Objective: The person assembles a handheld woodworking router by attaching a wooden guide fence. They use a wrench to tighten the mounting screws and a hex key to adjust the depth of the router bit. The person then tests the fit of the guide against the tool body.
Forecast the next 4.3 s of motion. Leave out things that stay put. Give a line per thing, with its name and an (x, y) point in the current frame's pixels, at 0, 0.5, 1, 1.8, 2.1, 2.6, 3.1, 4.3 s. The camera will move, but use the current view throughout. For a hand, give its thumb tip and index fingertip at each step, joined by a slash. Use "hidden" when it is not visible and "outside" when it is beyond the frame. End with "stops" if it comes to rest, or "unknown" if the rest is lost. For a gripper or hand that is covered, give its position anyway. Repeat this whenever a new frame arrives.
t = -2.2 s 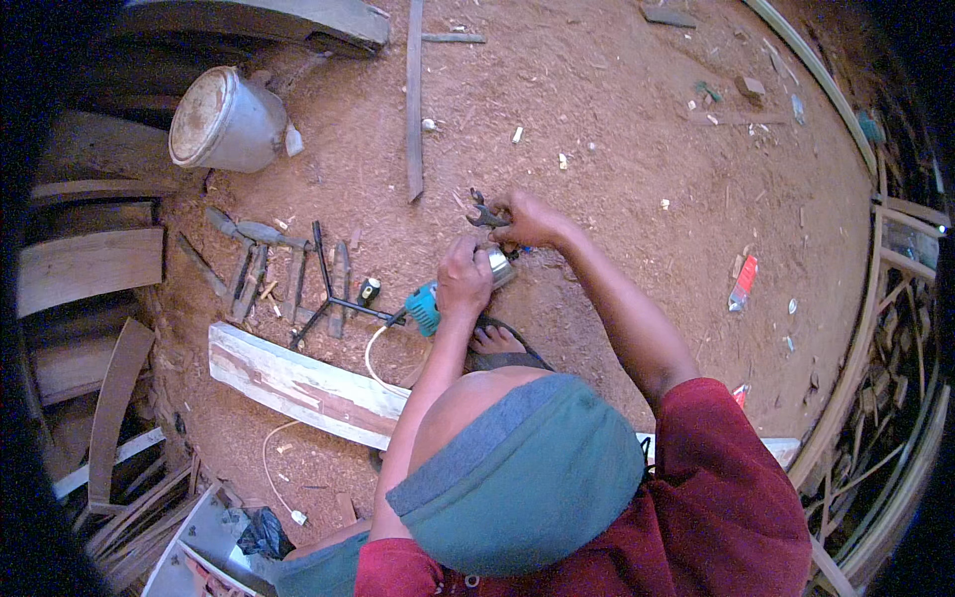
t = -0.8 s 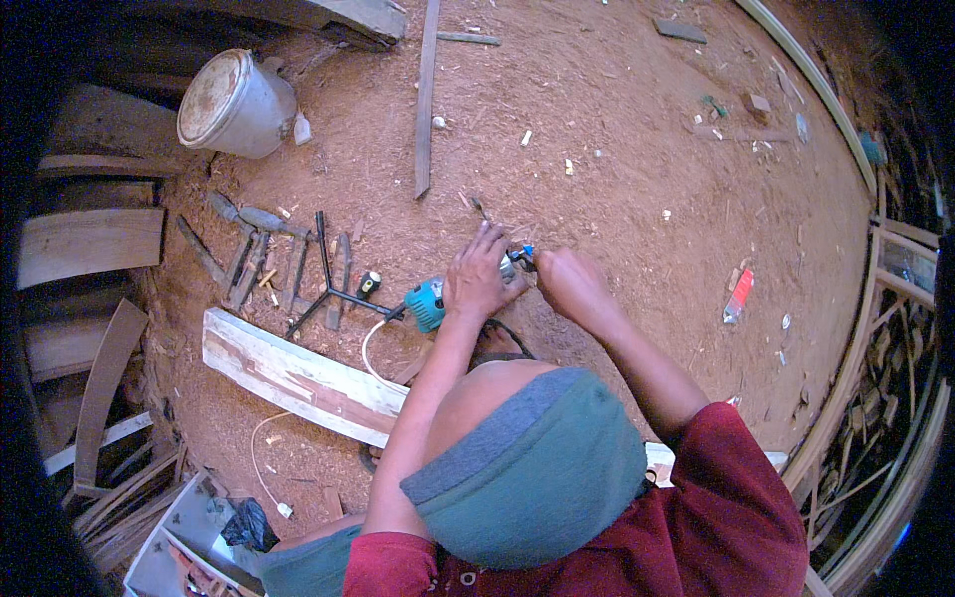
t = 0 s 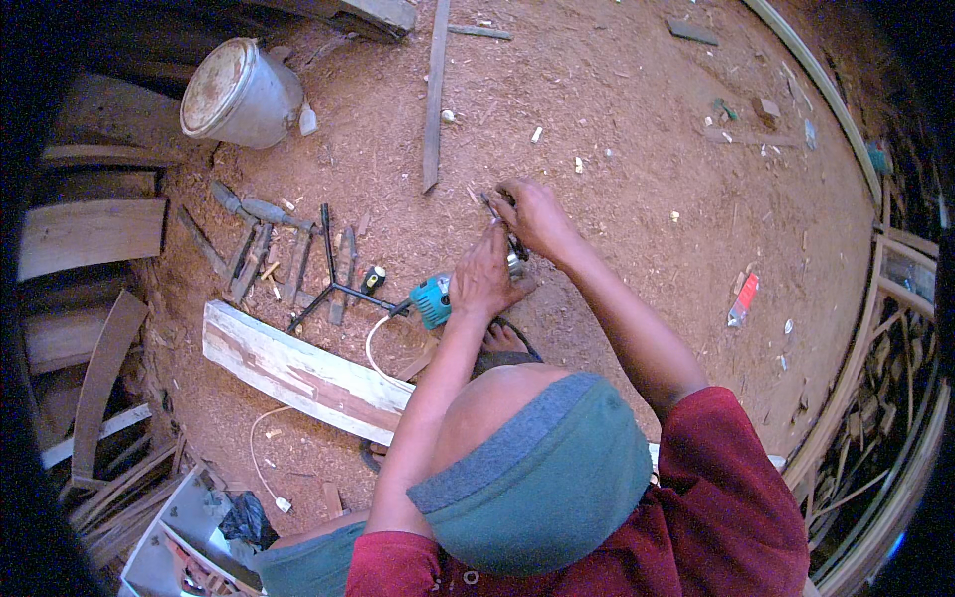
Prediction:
large dark open-end wrench: (512, 231) (521, 244) (515, 236) (528, 225) (524, 232) (505, 217) (485, 202) hidden
left hand: (529, 285)/(496, 228) (524, 283)/(504, 243) (524, 282)/(505, 243) (524, 282)/(510, 236) (524, 280)/(508, 235) (526, 283)/(510, 237) (496, 279)/(495, 258) (501, 295)/(490, 269)
right hand: (496, 198)/(505, 198) (468, 175)/(482, 161) (488, 189)/(507, 186) (522, 215)/(538, 223) (519, 224)/(536, 231) (487, 189)/(489, 181) (489, 196)/(489, 180) (462, 194)/(467, 153)

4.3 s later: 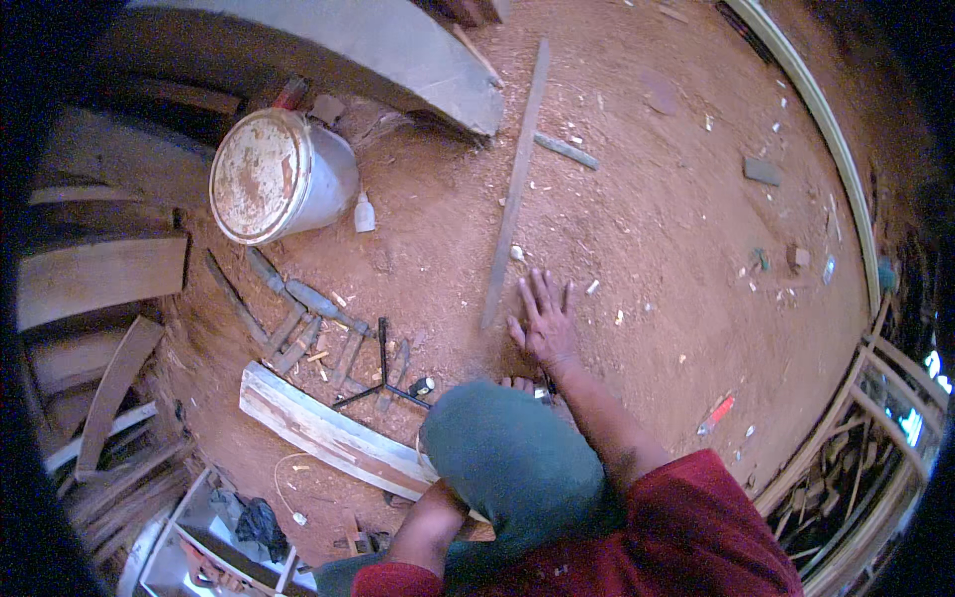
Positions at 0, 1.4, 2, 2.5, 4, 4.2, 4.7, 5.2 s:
large dark open-end wrench: hidden (557, 367) (559, 351) (564, 332) hidden hidden hidden hidden
left hand: (528, 402)/(522, 379) (520, 387)/(542, 362) (522, 388)/(539, 367) (520, 387)/(542, 360) (523, 388)/(531, 364) (528, 390)/(533, 373) stops
right hand: (511, 316)/(523, 277) (555, 339)/(566, 334) (549, 320)/(560, 308) (564, 315)/(568, 302) (523, 310)/(530, 306) (527, 310)/(535, 305) (525, 316)/(531, 297) (530, 318)/(543, 302)

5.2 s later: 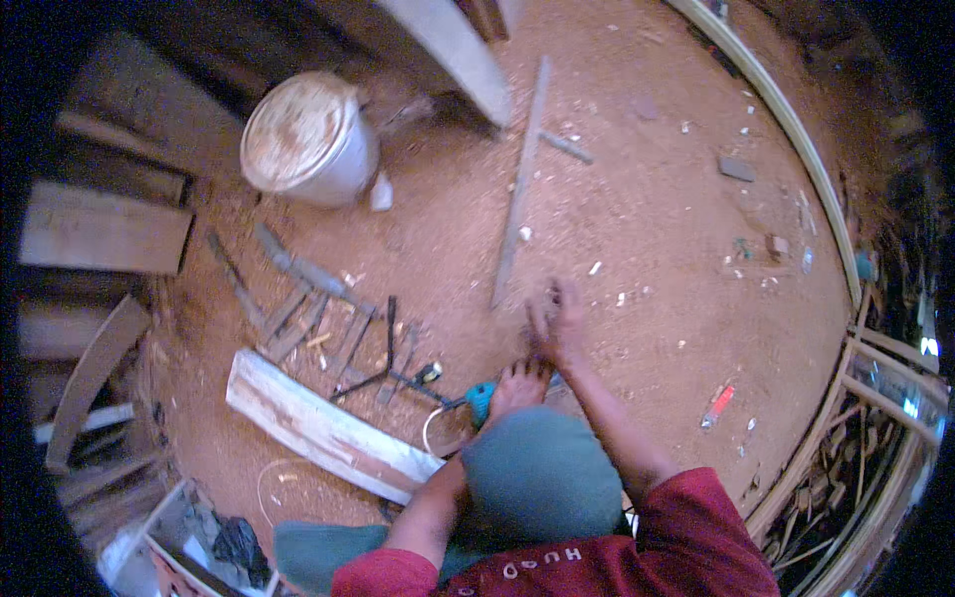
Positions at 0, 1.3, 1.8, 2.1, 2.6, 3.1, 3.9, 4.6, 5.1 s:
teal and silver trim router: (504, 394) (395, 455) (422, 493) (408, 457) (410, 381) (100, 523) outside outside outside
clear router base with wooden guide fence: hidden hidden outside (359, 560) (362, 555) (286, 574) hidden outside outside
left hand: (536, 386)/(541, 371) (398, 498)/(264, 407) outside (359, 569)/(354, 576) (383, 557)/(370, 546) (292, 570)/(291, 553) outside/(158, 595) outside outside
right hand: (537, 302)/(549, 287) (464, 506)/(423, 391) (406, 514)/(405, 469) (389, 459)/(405, 452) (412, 414)/(395, 345) unknown

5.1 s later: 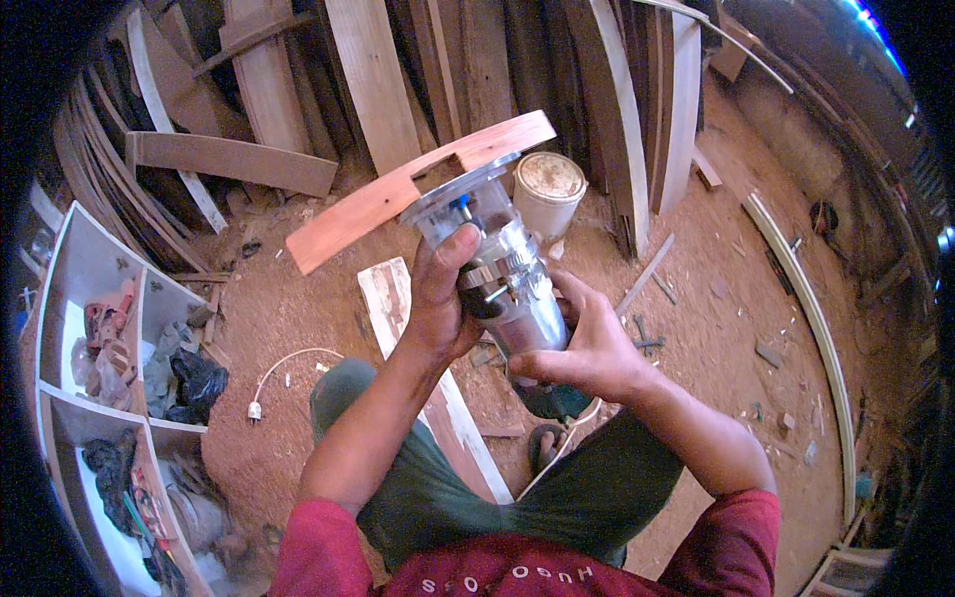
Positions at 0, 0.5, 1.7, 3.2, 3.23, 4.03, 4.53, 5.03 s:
teal and silver trim router: (530, 328) (520, 309) (506, 310) (519, 310) (519, 310) (526, 306) (523, 302) (504, 298)
clear router base with wooden guide fence: (460, 206) (448, 202) (444, 207) (460, 209) (460, 210) (470, 207) (466, 197) (447, 190)
left hand: (458, 223)/(505, 209) (465, 224)/(483, 201) (487, 242)/(475, 208) (517, 261)/(485, 212) (517, 260)/(485, 212) (522, 268)/(486, 208) (521, 251)/(484, 203) (481, 244)/(410, 196)
right hand: (517, 357)/(532, 269) (510, 386)/(516, 292) (497, 369)/(512, 280) (503, 365)/(513, 282) (503, 366)/(513, 283) (505, 361)/(516, 280) (504, 350)/(522, 277) (484, 358)/(521, 258)

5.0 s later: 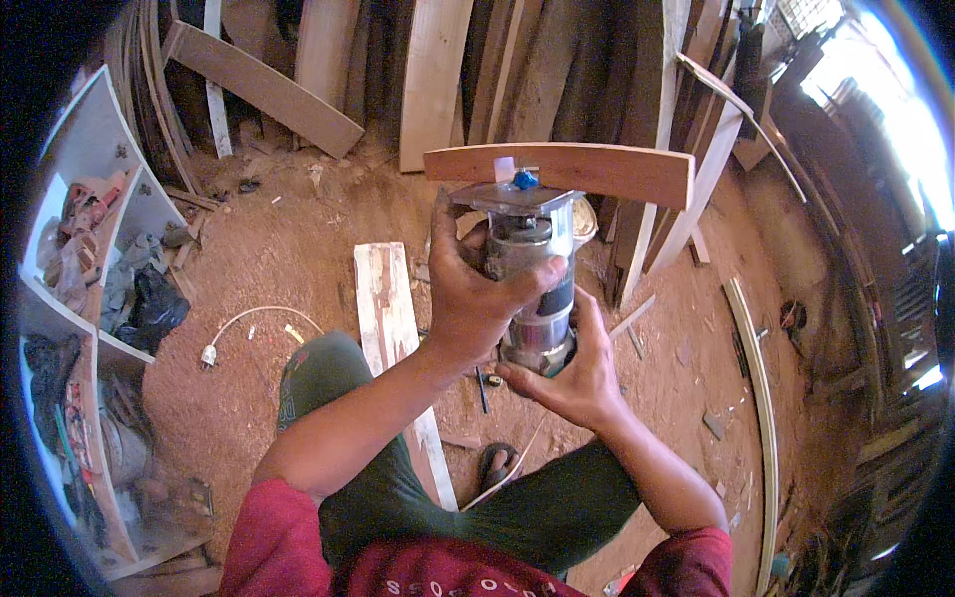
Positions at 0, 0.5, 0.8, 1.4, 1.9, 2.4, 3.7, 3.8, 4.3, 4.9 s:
teal and silver trim router: (539, 316) (551, 299) (554, 309) (554, 318) (557, 319) (540, 326) (543, 332) stops
clear router base with wooden guide fence: (531, 201) (559, 187) (557, 197) (563, 203) (566, 208) (523, 208) (530, 218) stops
left hand: (561, 264)/(491, 193) (568, 248)/(531, 200) (568, 264)/(545, 216) (574, 274)/(548, 215) (576, 280)/(533, 216) (565, 271)/(523, 207) (573, 289)/(524, 213) (572, 291)/(521, 217) (573, 289)/(531, 229) (566, 288)/(532, 231)
right hand: (505, 368)/(563, 284) (512, 344)/(574, 275) (514, 350)/(576, 277) (515, 356)/(578, 278) (519, 356)/(587, 276) (496, 367)/(544, 304) (500, 379)/(545, 312) (500, 379)/(544, 312) (502, 379)/(546, 310) (500, 376)/(545, 300)

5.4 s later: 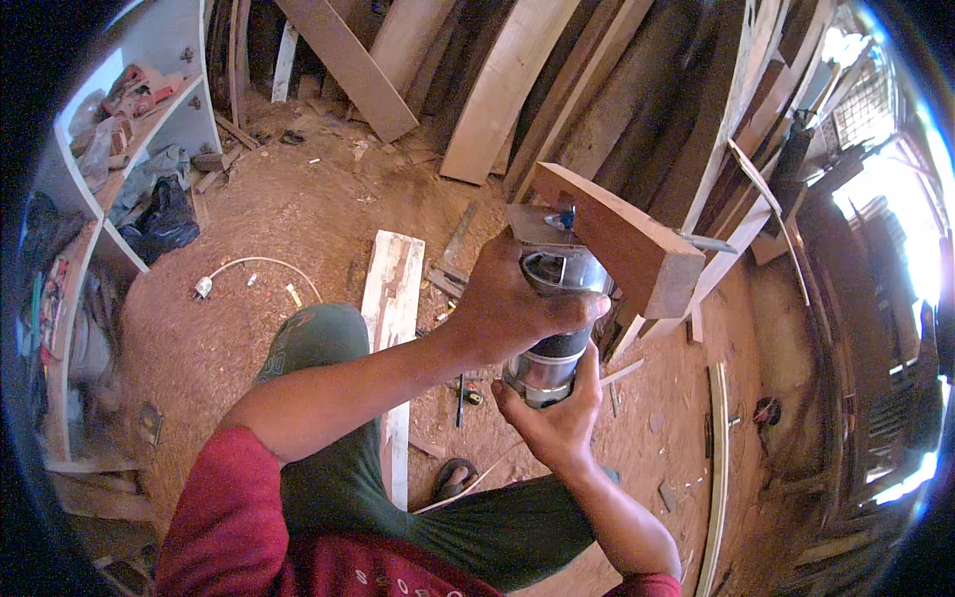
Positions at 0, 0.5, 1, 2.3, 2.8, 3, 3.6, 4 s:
teal and silver trim router: (549, 351) (524, 339) stops
left hand: (602, 309)/(582, 260) (589, 313)/(581, 261) (580, 309)/(572, 251) (594, 310)/(580, 269) (592, 310)/(580, 276) (592, 311)/(582, 274) (589, 309)/(573, 280) (578, 294)/(565, 258)
right hand: (500, 387)/(562, 328) (465, 364)/(543, 322) (462, 362)/(533, 323) (474, 366)/(542, 323) (475, 367)/(537, 329) (476, 366)/(538, 328) (475, 368)/(543, 322) (472, 371)/(529, 323)

